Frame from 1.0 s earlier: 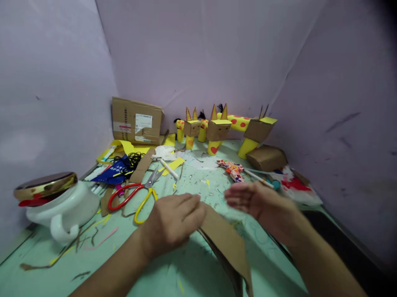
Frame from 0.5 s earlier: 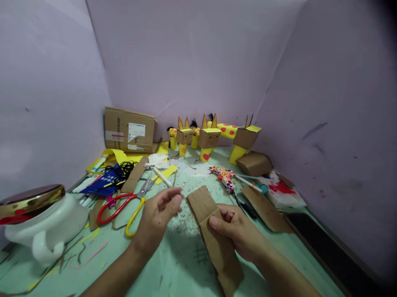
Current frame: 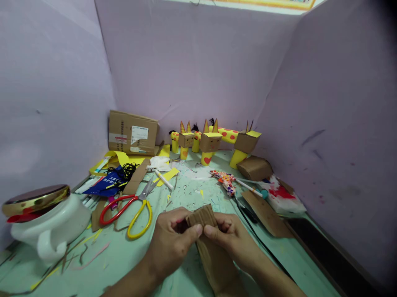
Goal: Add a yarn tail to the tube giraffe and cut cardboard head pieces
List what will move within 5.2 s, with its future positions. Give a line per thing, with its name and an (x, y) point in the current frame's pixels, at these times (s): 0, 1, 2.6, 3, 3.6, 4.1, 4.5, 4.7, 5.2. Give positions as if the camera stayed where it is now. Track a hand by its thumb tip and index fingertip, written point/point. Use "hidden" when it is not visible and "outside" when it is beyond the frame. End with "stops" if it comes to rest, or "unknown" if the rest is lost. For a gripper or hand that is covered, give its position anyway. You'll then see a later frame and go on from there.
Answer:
red and yellow handled scissors: (135, 205) (138, 201) (131, 189) (157, 173) (183, 214) (184, 217) (185, 218) (182, 222) (179, 230)
creased cardboard strip with white label: (212, 252) (209, 229) (219, 226) (224, 224) (232, 221) (226, 229) (227, 233) (228, 237) (227, 250)
left hand: (200, 222)/(194, 235) (133, 216)/(141, 211) (142, 198)/(136, 192) (171, 179)/(165, 175) (169, 222)/(187, 202) (176, 219)/(190, 205) (173, 230)/(191, 208) (169, 230)/(186, 212) (170, 241)/(186, 226)
right hand: (204, 229)/(196, 232) (207, 216)/(201, 224) (214, 207)/(208, 215) (219, 204)/(211, 211) (225, 201)/(217, 206) (219, 209)/(218, 219) (216, 212)/(215, 224) (215, 215)/(215, 227) (210, 225)/(221, 236)

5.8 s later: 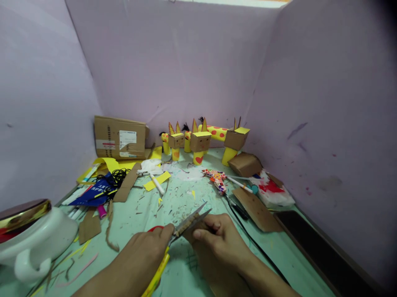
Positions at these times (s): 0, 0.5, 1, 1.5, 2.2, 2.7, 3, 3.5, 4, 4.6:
red and yellow handled scissors: (171, 239) (143, 211) (129, 212) (122, 221) stops
creased cardboard strip with white label: (208, 262) (214, 248) (212, 254) (209, 246) (209, 234) (215, 247) (205, 268) (189, 254) (181, 240) (172, 233)
left hand: (159, 248)/(173, 239) (148, 207)/(150, 208) (132, 209)/(128, 204) (204, 229)/(204, 242) (229, 258)/(214, 243) (210, 241)/(204, 239) (194, 216)/(193, 216) (179, 205)/(171, 207) (171, 200)/(168, 200) (161, 196)/(160, 198)
right hand: (195, 233)/(206, 241) (199, 215)/(194, 215) (203, 206)/(198, 205) (207, 201)/(206, 202) (210, 197)/(207, 199) (216, 200)/(209, 200) (196, 217)/(193, 220) (181, 236)/(177, 231) (175, 251)/(172, 236) (176, 257)/(172, 249)

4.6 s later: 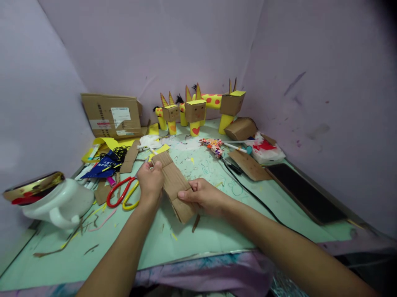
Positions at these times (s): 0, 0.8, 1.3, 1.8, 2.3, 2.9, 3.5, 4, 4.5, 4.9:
red and yellow handled scissors: (126, 189) (126, 189) (126, 189) (126, 189) (126, 189) (126, 189) (126, 189) (126, 189) (136, 181) (127, 177)
creased cardboard strip with white label: (174, 186) (174, 189) (183, 219) hidden hidden hidden hidden hidden hidden hidden
ribbed plain cardboard strip: hidden hidden hidden (181, 178) (180, 200) (190, 204) (199, 195) (200, 200) (205, 199) (208, 198)
left hand: (161, 161)/(160, 163) (170, 160)/(165, 166) (189, 176)/(188, 180) (189, 174)/(187, 169) (188, 177)/(187, 172) (201, 196)/(202, 186) (210, 185)/(212, 182) (190, 175)/(181, 173) (128, 188)/(133, 182) (129, 173)/(124, 169)
right hand: (178, 197)/(175, 196) (184, 177)/(180, 196) (194, 181)/(184, 178) (187, 197)/(186, 196) (190, 208)/(187, 207) (190, 171)/(185, 177) (202, 160)/(195, 164) (193, 169)/(187, 174) (198, 164)/(192, 171) (200, 161)/(195, 170)

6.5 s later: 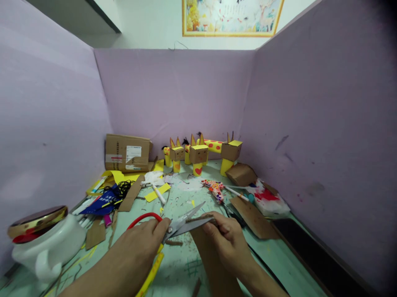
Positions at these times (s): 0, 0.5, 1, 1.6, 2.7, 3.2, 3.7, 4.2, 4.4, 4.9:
red and yellow handled scissors: (165, 235) (166, 234) (171, 234) (171, 239) (139, 217) (132, 220) stops
creased cardboard strip with white label: hidden hidden hidden hidden hidden hidden hidden (179, 231) (176, 239) (168, 231)
ribbed plain cardboard strip: (213, 260) (214, 259) (210, 260) (208, 261) (212, 255) (229, 240) (211, 246) (193, 253) (192, 247) (202, 247)
left hand: (151, 240)/(171, 227) (147, 240)/(168, 229) (156, 241)/(174, 225) (153, 245)/(174, 236) (143, 217)/(141, 209) (192, 246)/(191, 222) (168, 263)/(170, 257) (195, 232)/(194, 234) (189, 224)/(188, 228) (175, 222)/(176, 214)
right hand: (200, 223)/(203, 240) (204, 221)/(206, 238) (201, 227)/(192, 238) (199, 227)/(204, 242) (208, 201)/(205, 206) (227, 189)/(225, 188) (214, 195)/(210, 197) (198, 211)/(193, 208) (190, 223)/(191, 222) (194, 226)/(195, 227)

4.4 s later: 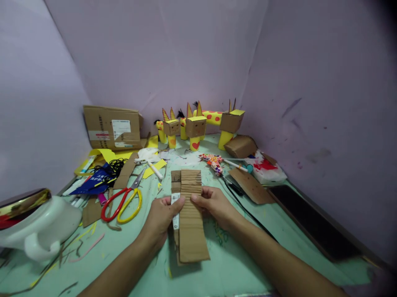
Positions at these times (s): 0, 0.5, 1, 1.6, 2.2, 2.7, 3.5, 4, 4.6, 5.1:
creased cardboard strip with white label: (176, 211) (167, 205) (175, 217) (184, 228) (184, 225) (182, 220) (194, 222) (189, 228) (186, 222) (188, 223)
ribbed plain cardboard strip: (192, 217) (202, 216) (193, 251) stops
left hand: (189, 197)/(188, 200) (174, 196)/(174, 189) (183, 209)/(186, 200) (181, 215)/(186, 203) (175, 238)/(176, 227) (171, 218)/(169, 224) (175, 235)/(180, 239) (180, 239)/(171, 224) (168, 240)/(171, 225) (177, 243)/(181, 210)
right hand: (190, 196)/(191, 195) (194, 198)/(194, 199) (205, 207)/(198, 200) (203, 196)/(198, 197) (202, 221)/(201, 201) (210, 195)/(210, 193) (213, 184)/(211, 189) (202, 249)/(193, 208) (202, 237)/(195, 206) (207, 243)/(200, 207)

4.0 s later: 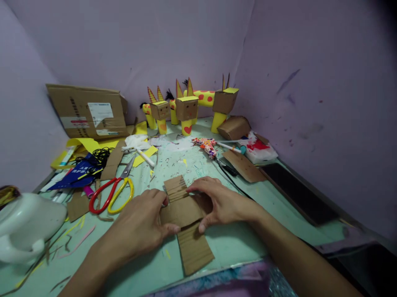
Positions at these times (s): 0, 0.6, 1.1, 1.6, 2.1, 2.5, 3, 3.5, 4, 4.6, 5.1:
creased cardboard strip with white label: (184, 212) (181, 207) stops
left hand: (175, 224)/(165, 210) (164, 226)/(165, 211) (173, 227)/(175, 195) (176, 226)/(177, 193) (177, 228)/(173, 194) (175, 230)/(168, 202) (177, 227)/(167, 199) (177, 227)/(169, 203) (177, 226)/(171, 201) (169, 226)/(180, 198) (170, 225)/(177, 199)
right hand: (198, 230)/(187, 192) (198, 219)/(189, 190) (202, 224)/(194, 191) (202, 223)/(195, 190) (201, 225)/(194, 192) (200, 224)/(195, 192) (200, 224)/(196, 192) (200, 226)/(195, 194) (200, 226)/(196, 194) (197, 223)/(192, 182) (198, 221)/(191, 202)

